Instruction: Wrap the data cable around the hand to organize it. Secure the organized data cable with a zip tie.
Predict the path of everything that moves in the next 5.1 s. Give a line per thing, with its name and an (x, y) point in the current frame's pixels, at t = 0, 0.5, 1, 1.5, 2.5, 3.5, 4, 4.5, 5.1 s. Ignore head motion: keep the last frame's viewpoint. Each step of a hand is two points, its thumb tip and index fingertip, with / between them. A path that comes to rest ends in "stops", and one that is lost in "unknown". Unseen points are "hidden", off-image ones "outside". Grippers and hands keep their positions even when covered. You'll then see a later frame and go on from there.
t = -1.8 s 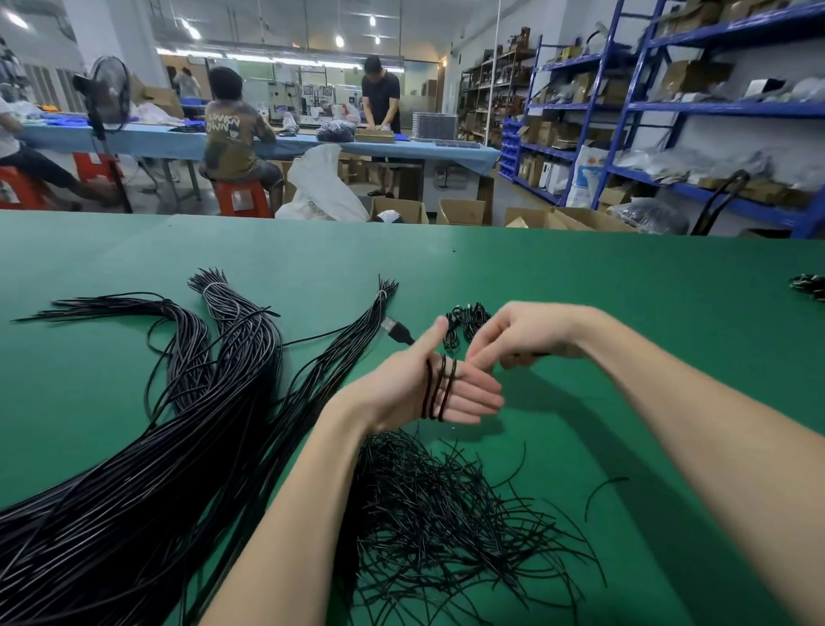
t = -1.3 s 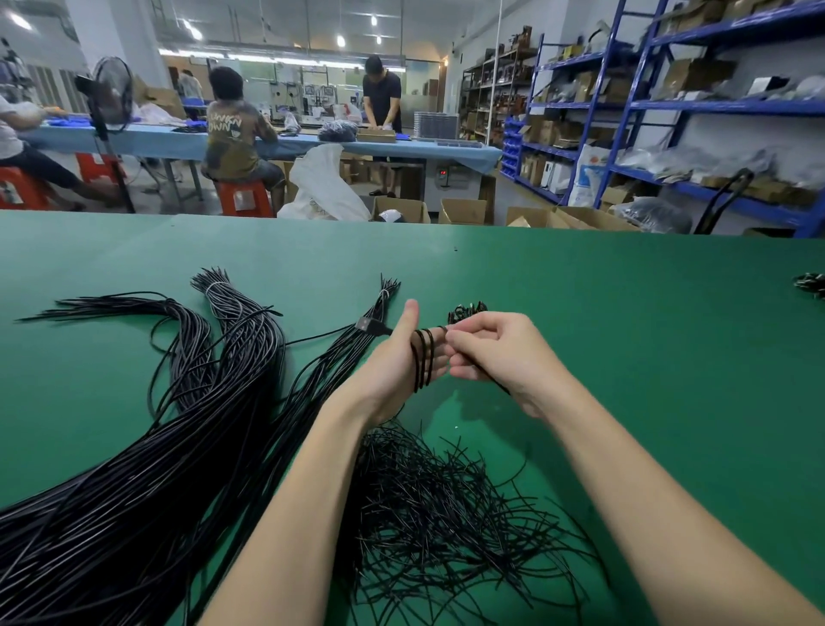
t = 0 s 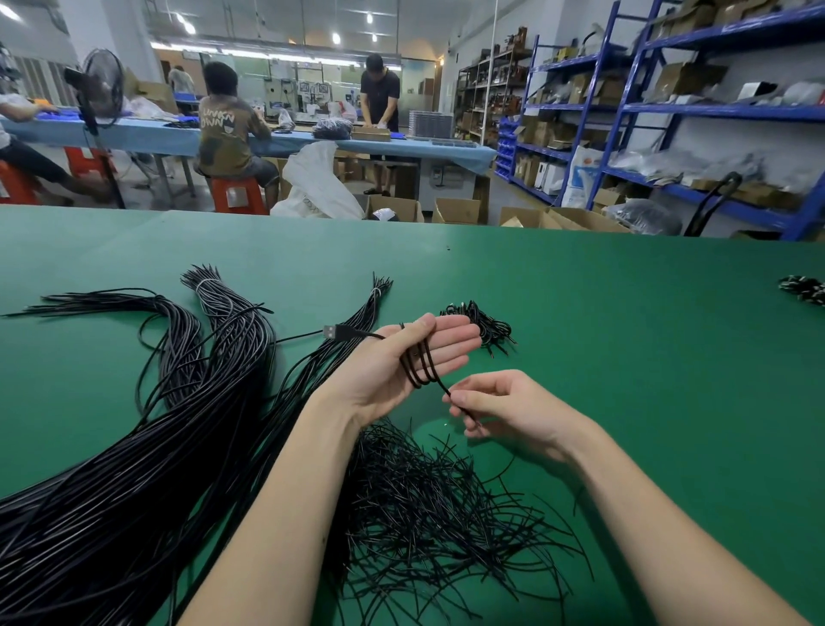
black USB data cable: (420, 364) (421, 358) (429, 380) (430, 359) (464, 367) (461, 366) stops
left hand: (435, 317)/(468, 322) (440, 323)/(466, 317) (462, 351)/(477, 356) (452, 331)/(466, 348) (482, 366)/(472, 380) (458, 327)/(460, 348) (467, 332)/(464, 356) (462, 337)/(473, 354) (459, 329)/(465, 344)
right hand: (448, 405)/(441, 407) (448, 396)/(441, 400) (405, 324)/(403, 304) (426, 298)/(435, 305) (431, 336)/(421, 340) (480, 337)/(471, 340) (465, 359)/(468, 348) (466, 343)/(462, 330) (476, 325)/(463, 345)

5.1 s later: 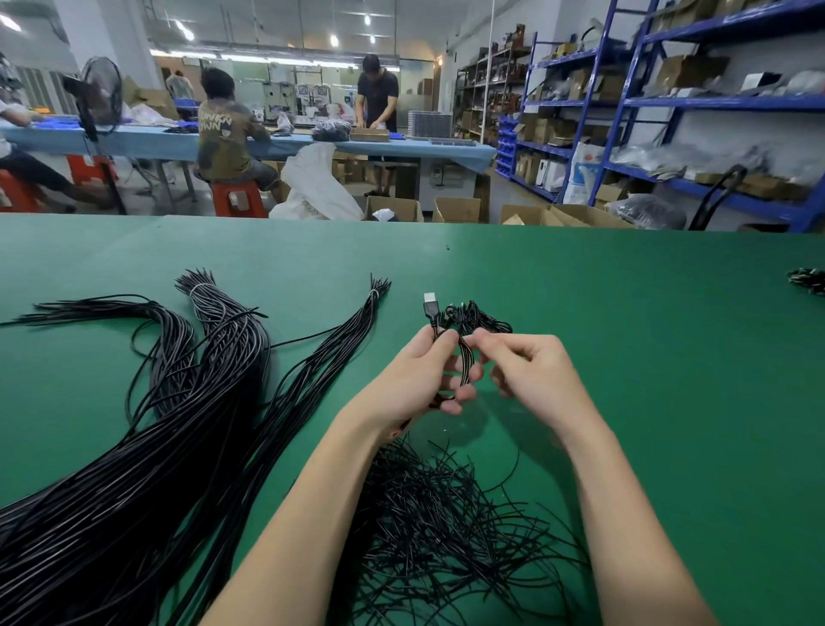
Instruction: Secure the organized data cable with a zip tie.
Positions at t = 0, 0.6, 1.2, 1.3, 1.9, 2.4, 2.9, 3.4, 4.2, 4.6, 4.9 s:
black USB data cable: (459, 364) (471, 364) (452, 370) (452, 368) (462, 361) (482, 354) (476, 354) (425, 340) (429, 337) (464, 348) (471, 350)
black twist tie: hidden hidden hidden hidden hidden hidden hidden hidden (458, 402) (479, 356) (474, 352)
left hand: (458, 331)/(464, 347) (504, 380)/(489, 364) (461, 347)/(475, 362) (461, 349)/(464, 355) (473, 356)/(467, 357) (498, 371)/(490, 359) (480, 360)/(479, 351) (433, 346)/(432, 344) (435, 338)/(431, 336) (465, 358)/(460, 352) (473, 360)/(468, 353)
right hand: (475, 327)/(462, 348) (461, 342)/(461, 353) (469, 345)/(462, 347) (472, 342)/(467, 340) (477, 333)/(474, 329) (492, 326)/(494, 324) (484, 325)/(486, 324) (415, 467)/(422, 457) (452, 389)/(454, 391) (487, 354)/(484, 341) (481, 358)/(478, 354)

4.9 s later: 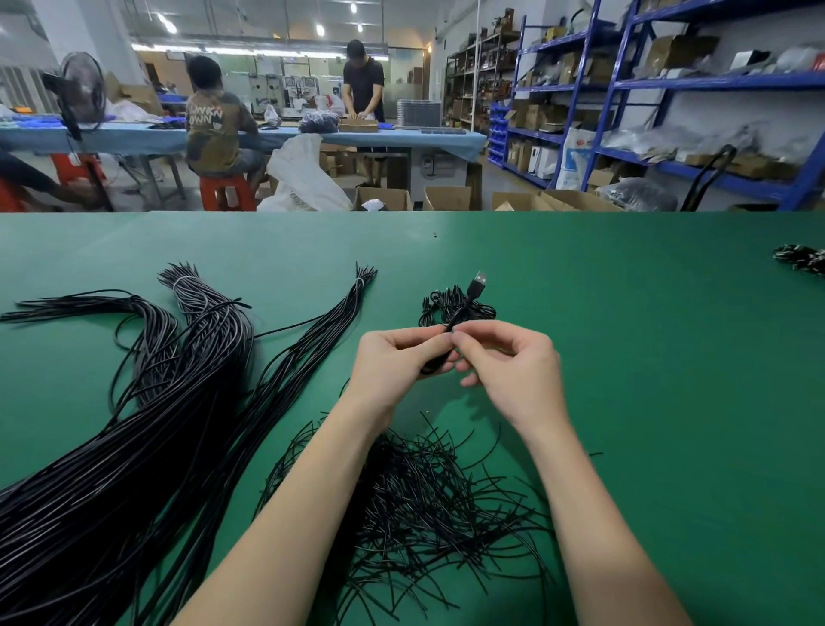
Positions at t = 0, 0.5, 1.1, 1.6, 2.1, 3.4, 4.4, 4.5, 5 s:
black USB data cable: (449, 330) (457, 330) (469, 337) (464, 333) (463, 326) (457, 383) (446, 366) (444, 365) (452, 357)
black twist tie: (451, 332) (460, 335) (467, 338) (466, 338) (472, 326) (452, 378) (458, 350) (455, 348) (461, 339)
left hand: (451, 340)/(447, 334) (455, 340)/(453, 333) (460, 345)/(473, 325) (455, 319)/(467, 324) (451, 317)/(462, 318) (449, 392)/(461, 388) (462, 355)/(454, 357) (459, 355)/(454, 354) (457, 347)/(467, 344)
right hand: (459, 338)/(455, 334) (461, 341)/(471, 334) (467, 343)/(475, 332) (466, 349)/(464, 334) (479, 336)/(481, 326) (460, 391)/(458, 377) (464, 348)/(461, 344) (460, 346)/(458, 339) (466, 336)/(489, 320)

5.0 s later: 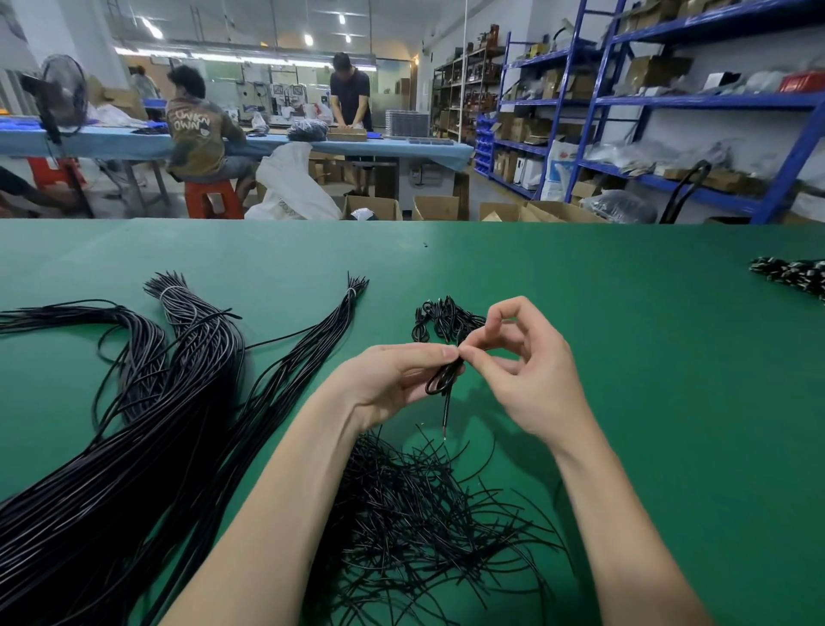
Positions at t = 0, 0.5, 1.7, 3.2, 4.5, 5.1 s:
black USB data cable: (450, 369) (449, 374) (450, 360) (458, 349) (474, 354) (456, 354)
black twist tie: (459, 351) (459, 359) (452, 344) (464, 334) (479, 359) (462, 346)
left hand: (455, 360)/(464, 356) (459, 364)/(453, 356) (454, 345)/(460, 351) (461, 337)/(472, 337) (472, 360)/(480, 349) (461, 349)/(466, 342)
right hand: (464, 349)/(487, 332) (460, 359)/(475, 351) (459, 349)/(453, 341) (473, 332)/(466, 338) (482, 371)/(477, 370) (466, 343)/(466, 348)

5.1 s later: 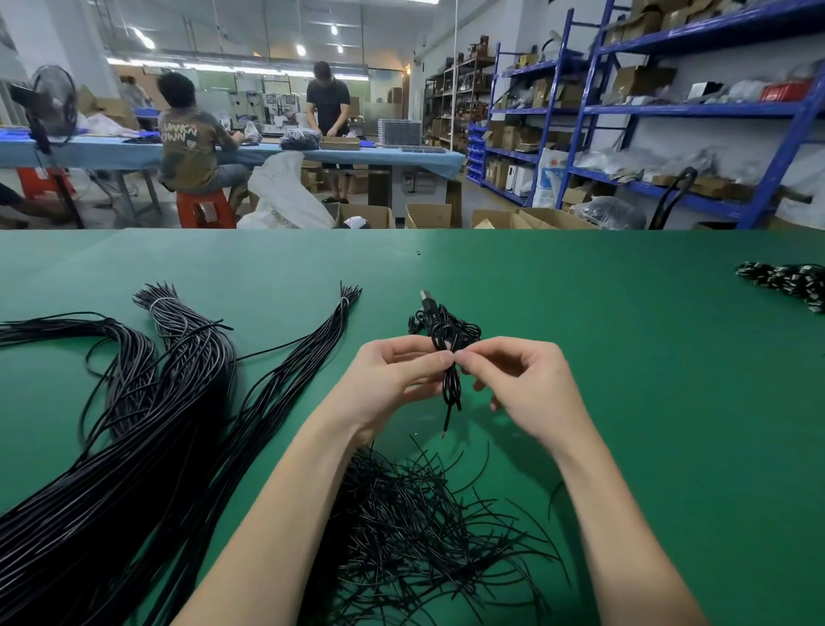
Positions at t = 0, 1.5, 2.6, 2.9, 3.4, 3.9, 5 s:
black USB data cable: (449, 364) (434, 364) (426, 372) (423, 374) (420, 364) stops
black twist tie: (454, 356) (441, 357) (432, 361) (430, 364) (427, 357) (427, 355) (434, 365)
left hand: (453, 359)/(458, 353) (439, 361)/(436, 359) (430, 369)/(436, 367) (428, 371)/(433, 369) (425, 360)/(426, 358) stops
right hand: (458, 353)/(458, 358) (445, 356)/(447, 371) (438, 360)/(437, 363) (435, 361)/(437, 370) (433, 372)/(432, 361) (433, 358)/(433, 355) (437, 366)/(436, 382)

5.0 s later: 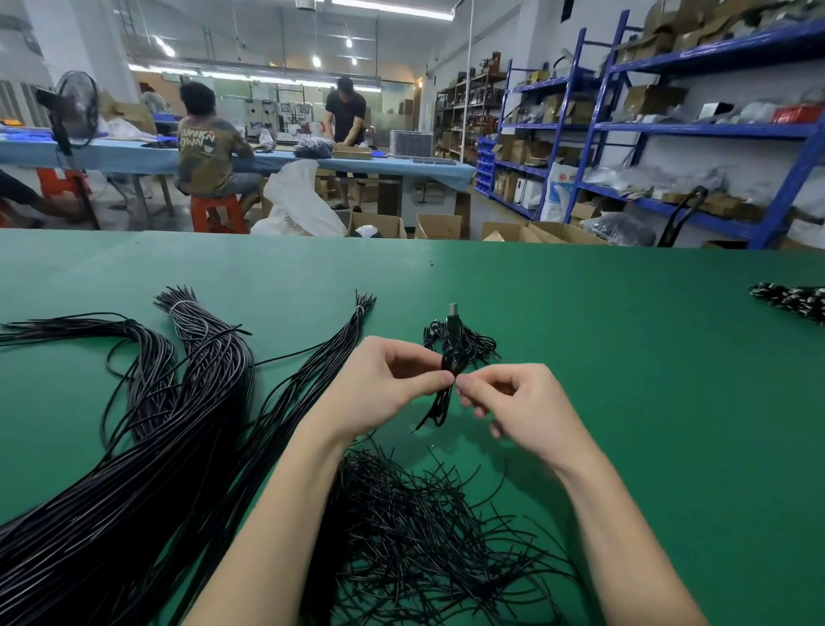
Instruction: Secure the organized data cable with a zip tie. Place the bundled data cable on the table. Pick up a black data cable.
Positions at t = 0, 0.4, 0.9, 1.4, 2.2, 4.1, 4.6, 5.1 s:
black USB data cable: (447, 379) (441, 381) (455, 380) (418, 367) (457, 333) (449, 337) stops
black twist tie: (455, 378) (451, 377) (464, 374) (418, 366) hidden hidden hidden hidden
black data cable: hidden hidden hidden hidden hidden (276, 420) (280, 396) (284, 357)
left hand: (449, 378)/(451, 369) (447, 375)/(454, 380) (456, 376)/(453, 368) (418, 361)/(416, 355) (434, 337)/(445, 328) unknown
right hand: (458, 379)/(457, 395) (451, 389)/(452, 388) (461, 383)/(464, 385) (481, 382)/(458, 431) (474, 390)/(462, 427) (322, 406)/(305, 415) (305, 381)/(294, 384) (329, 322)/(319, 321)

